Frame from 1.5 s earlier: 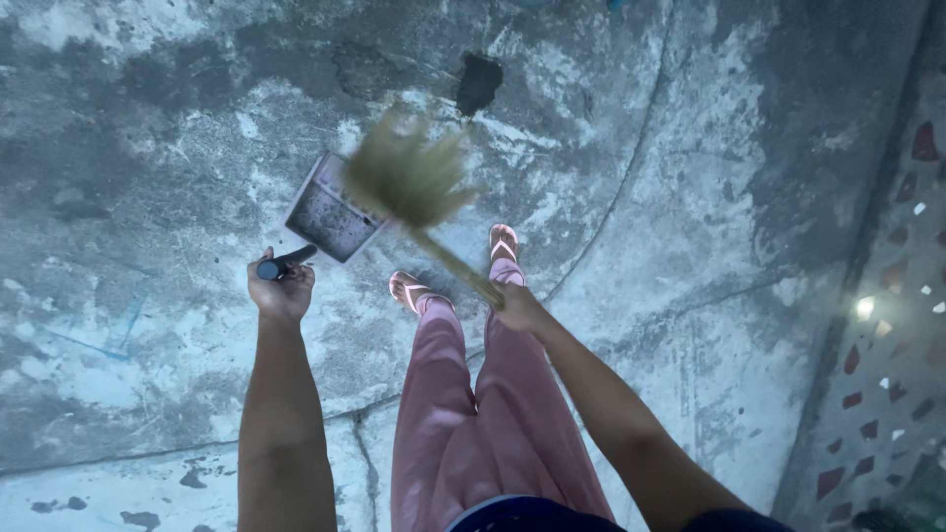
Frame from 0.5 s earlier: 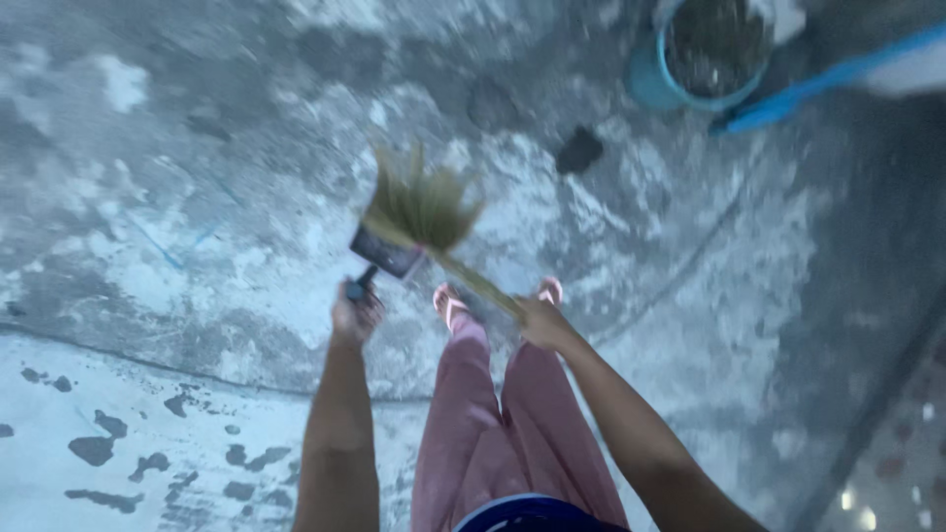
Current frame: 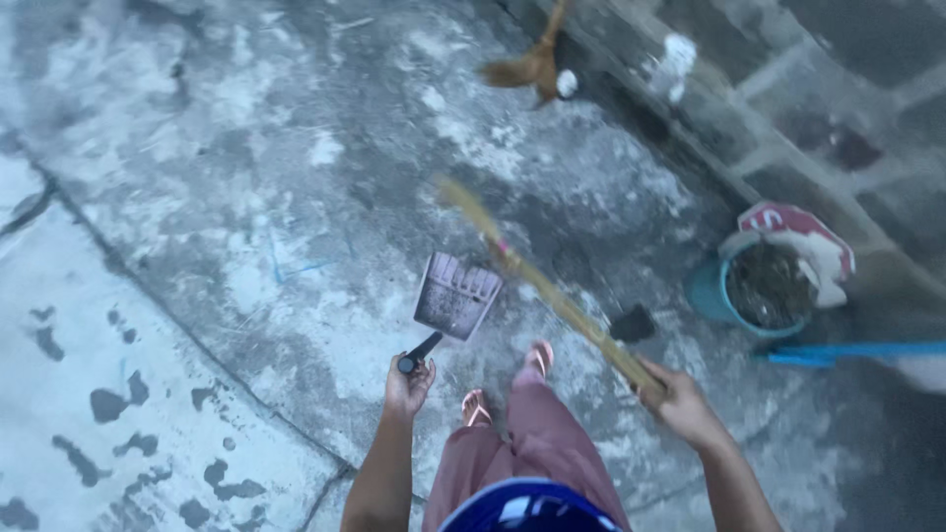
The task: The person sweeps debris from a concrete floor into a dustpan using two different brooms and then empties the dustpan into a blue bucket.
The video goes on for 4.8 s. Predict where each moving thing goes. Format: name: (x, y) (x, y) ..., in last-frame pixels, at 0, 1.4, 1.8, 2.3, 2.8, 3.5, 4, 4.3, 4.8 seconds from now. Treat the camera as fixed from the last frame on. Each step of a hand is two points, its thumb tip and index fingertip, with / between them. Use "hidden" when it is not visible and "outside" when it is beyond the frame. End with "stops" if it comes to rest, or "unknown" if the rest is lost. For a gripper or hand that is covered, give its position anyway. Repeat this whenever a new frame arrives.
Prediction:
straw broom with pink band: (510, 259) outside outside outside outside outside outside outside outside
lilac dustpan with black handle: (455, 299) (228, 47) outside outside outside outside outside outside outside
left hand: (402, 347)/(412, 351) (234, 84)/(245, 74) (198, 19)/(205, 7) outside outside outside outside outside outside
right hand: (640, 395)/(631, 358) outside outside outside outside outside outside outside outside

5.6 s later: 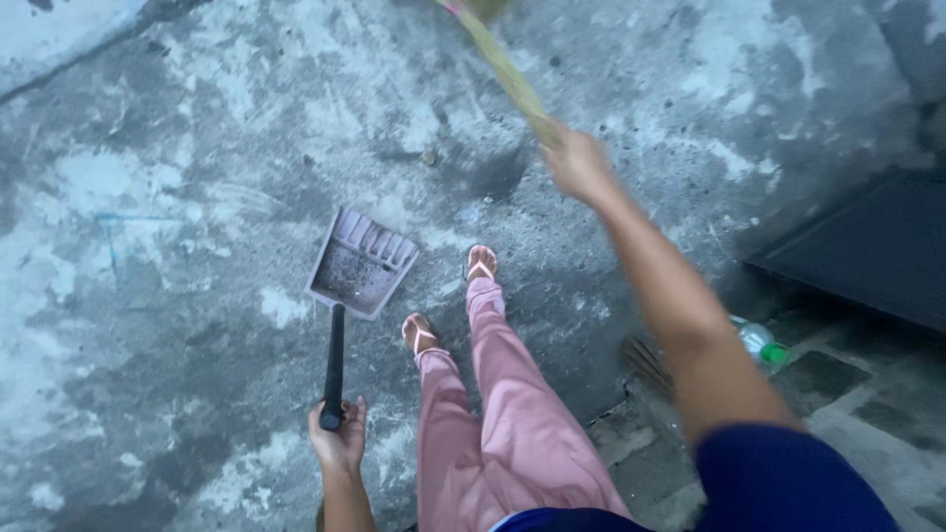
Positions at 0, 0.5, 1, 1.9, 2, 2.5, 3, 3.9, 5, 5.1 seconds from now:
straw broom with pink band: (488, 47) (432, 188) (511, 213) (489, 205) (510, 226) (358, 363) (537, 271) (687, 316) (717, 197) (707, 201)
lilac dustpan with black handle: (361, 266) (336, 287) (293, 294) (267, 267) (265, 257) (276, 246) (378, 301) (455, 238) (452, 219) (450, 217)
left hand: (319, 402)/(330, 403) (302, 427)/(314, 424) (228, 451)/(242, 447) (219, 410)/(237, 405) (216, 410)/(234, 403) (227, 461)/(251, 441) (319, 442)/(335, 440) (369, 258)/(379, 267) (366, 250)/(379, 261) (371, 246)/(384, 256)
right hand: (544, 153)/(546, 131) (504, 264)/(492, 244) (602, 378)/(613, 341) (495, 305)/(507, 297) (518, 345)/(529, 338) (470, 446)/(467, 424) (580, 362)/(585, 351) (614, 376)/(622, 377) (743, 336)/(749, 310) (706, 280)/(714, 260)

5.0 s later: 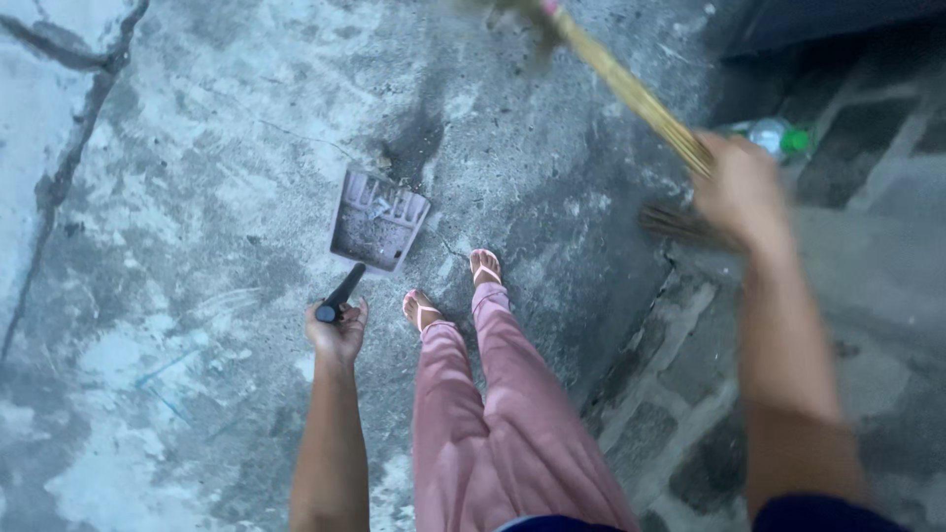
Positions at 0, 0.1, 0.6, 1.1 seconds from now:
straw broom with pink band: (584, 47) (590, 51) (405, 220) (511, 57)
left hand: (320, 301)/(335, 303) (321, 295)/(338, 297) (336, 266)/(357, 263) (331, 287)/(347, 283)
right hand: (695, 177)/(687, 144) (638, 134)/(635, 108) (491, 284)/(488, 271) (737, 173)/(730, 134)

